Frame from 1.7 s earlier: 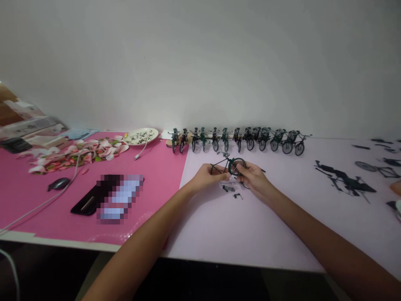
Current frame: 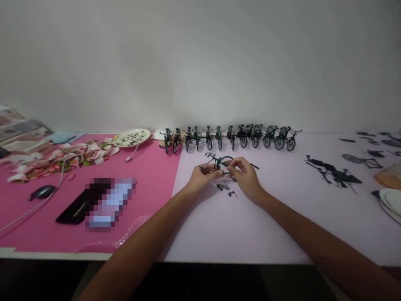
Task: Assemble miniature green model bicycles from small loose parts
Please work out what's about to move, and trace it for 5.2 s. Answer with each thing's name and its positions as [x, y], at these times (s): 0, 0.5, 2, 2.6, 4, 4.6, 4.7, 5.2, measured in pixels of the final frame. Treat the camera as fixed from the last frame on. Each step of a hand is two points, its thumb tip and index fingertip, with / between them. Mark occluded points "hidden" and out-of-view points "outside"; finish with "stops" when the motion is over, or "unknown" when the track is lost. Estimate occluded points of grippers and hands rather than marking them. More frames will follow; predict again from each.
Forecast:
right hand: [227, 166]/[232, 165] [228, 165]/[231, 168] [230, 166]/[232, 170] [229, 167]/[231, 170] [228, 167]/[234, 164] [227, 166]/[234, 163] [227, 166]/[235, 163] [234, 161]/[237, 157]

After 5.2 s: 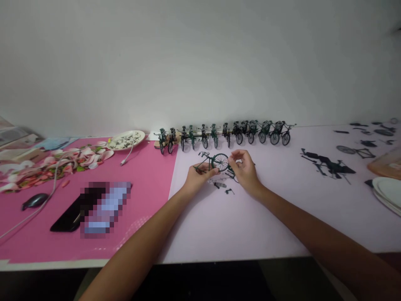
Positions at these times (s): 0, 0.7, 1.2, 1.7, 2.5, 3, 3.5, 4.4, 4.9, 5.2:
green model bicycle frame with wheel: [211, 161] [210, 160] [210, 160] [211, 161] [206, 157] stops
left hand: [221, 170]/[215, 170] [219, 169]/[214, 169] [219, 170]/[214, 168] [217, 169]/[214, 168] [214, 165]/[208, 165] stops
right hand: [229, 158]/[233, 155] [224, 162]/[226, 168] [224, 161]/[227, 167] [225, 161]/[227, 167] [223, 172]/[224, 175] [216, 186]/[213, 180] [229, 166]/[229, 168] [227, 174]/[229, 177] [235, 166]/[235, 169] [235, 173]/[245, 174]

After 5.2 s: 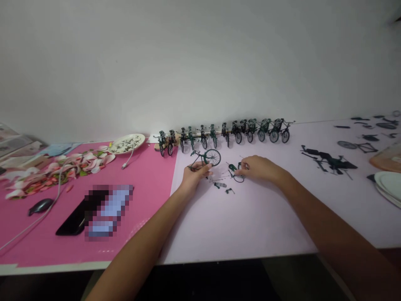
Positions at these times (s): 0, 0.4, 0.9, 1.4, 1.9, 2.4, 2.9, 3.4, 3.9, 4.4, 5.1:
green model bicycle frame with wheel: [204, 158] [203, 158] [203, 158] [203, 158] [204, 158] [203, 158] [202, 157] [199, 157] [200, 157] [195, 153] [183, 147]
left hand: [213, 165]/[208, 165] [212, 165]/[207, 165] [213, 165]/[208, 165] [212, 166]/[207, 165] [213, 165]/[208, 165] [213, 165]/[208, 165] [212, 164]/[207, 164] [209, 163]/[204, 164] [210, 163]/[205, 164] [205, 159]/[200, 160] [192, 152]/[186, 154]
right hand: [235, 172]/[245, 173] [234, 176]/[242, 173] [233, 172]/[239, 174] [239, 165]/[244, 167] [240, 162]/[245, 165] [227, 175]/[228, 177] [230, 170]/[230, 175] [215, 189]/[214, 185] [223, 174]/[218, 175] [225, 165]/[225, 164] [241, 149]/[245, 156]

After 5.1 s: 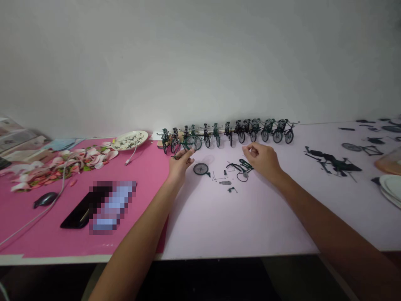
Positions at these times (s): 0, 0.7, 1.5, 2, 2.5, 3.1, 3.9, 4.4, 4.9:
green model bicycle frame with wheel: [187, 145] [192, 148] [193, 149] [193, 149] [194, 150] [196, 152] [196, 153] [198, 154] [202, 155]
small black pedal crank: [232, 190] [232, 190] [232, 190] [232, 190] hidden hidden [226, 172] stops
left hand: [196, 150]/[190, 152] [200, 154]/[195, 156] [201, 155]/[197, 156] [202, 155]/[198, 156] [205, 156]/[199, 157] [206, 158]/[202, 159] [206, 158]/[201, 159] [208, 159]/[203, 160] [211, 161]/[205, 163]
right hand: [244, 149]/[248, 155] [244, 157]/[242, 162] [235, 190]/[235, 184] [234, 193]/[235, 191] [237, 186]/[238, 188] [234, 186]/[234, 185] [233, 180]/[228, 178] [232, 181]/[228, 178] [230, 173]/[227, 176]

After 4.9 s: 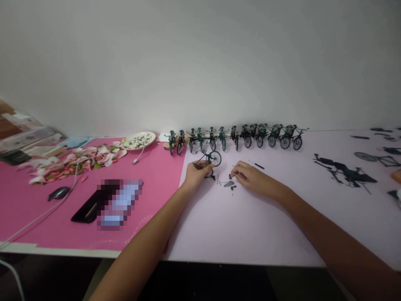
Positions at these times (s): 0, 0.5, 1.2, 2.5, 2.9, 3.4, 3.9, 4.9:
green model bicycle frame with wheel: [207, 158] [217, 163] [219, 165] [221, 167] [222, 167] stops
left hand: [217, 164]/[211, 166] [226, 171]/[219, 174] [228, 173]/[222, 174] [226, 175]/[223, 173] [227, 175]/[224, 174] [226, 176]/[224, 173] [222, 174]/[223, 171] [225, 173]/[223, 173]
right hand: [236, 177]/[232, 180] [233, 170]/[226, 167] [233, 167]/[226, 165] [231, 171]/[229, 172] [232, 171]/[229, 173] [231, 172]/[231, 179] [229, 175]/[231, 173] [237, 162]/[233, 163]

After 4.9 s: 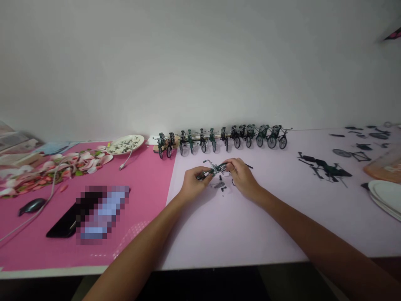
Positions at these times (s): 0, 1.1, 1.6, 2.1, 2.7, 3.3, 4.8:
right hand: [227, 164]/[223, 164] [228, 164]/[224, 170] [221, 173]/[223, 176] [221, 172]/[223, 177] [220, 172]/[224, 179] [221, 171]/[225, 178] [221, 172]/[224, 173]

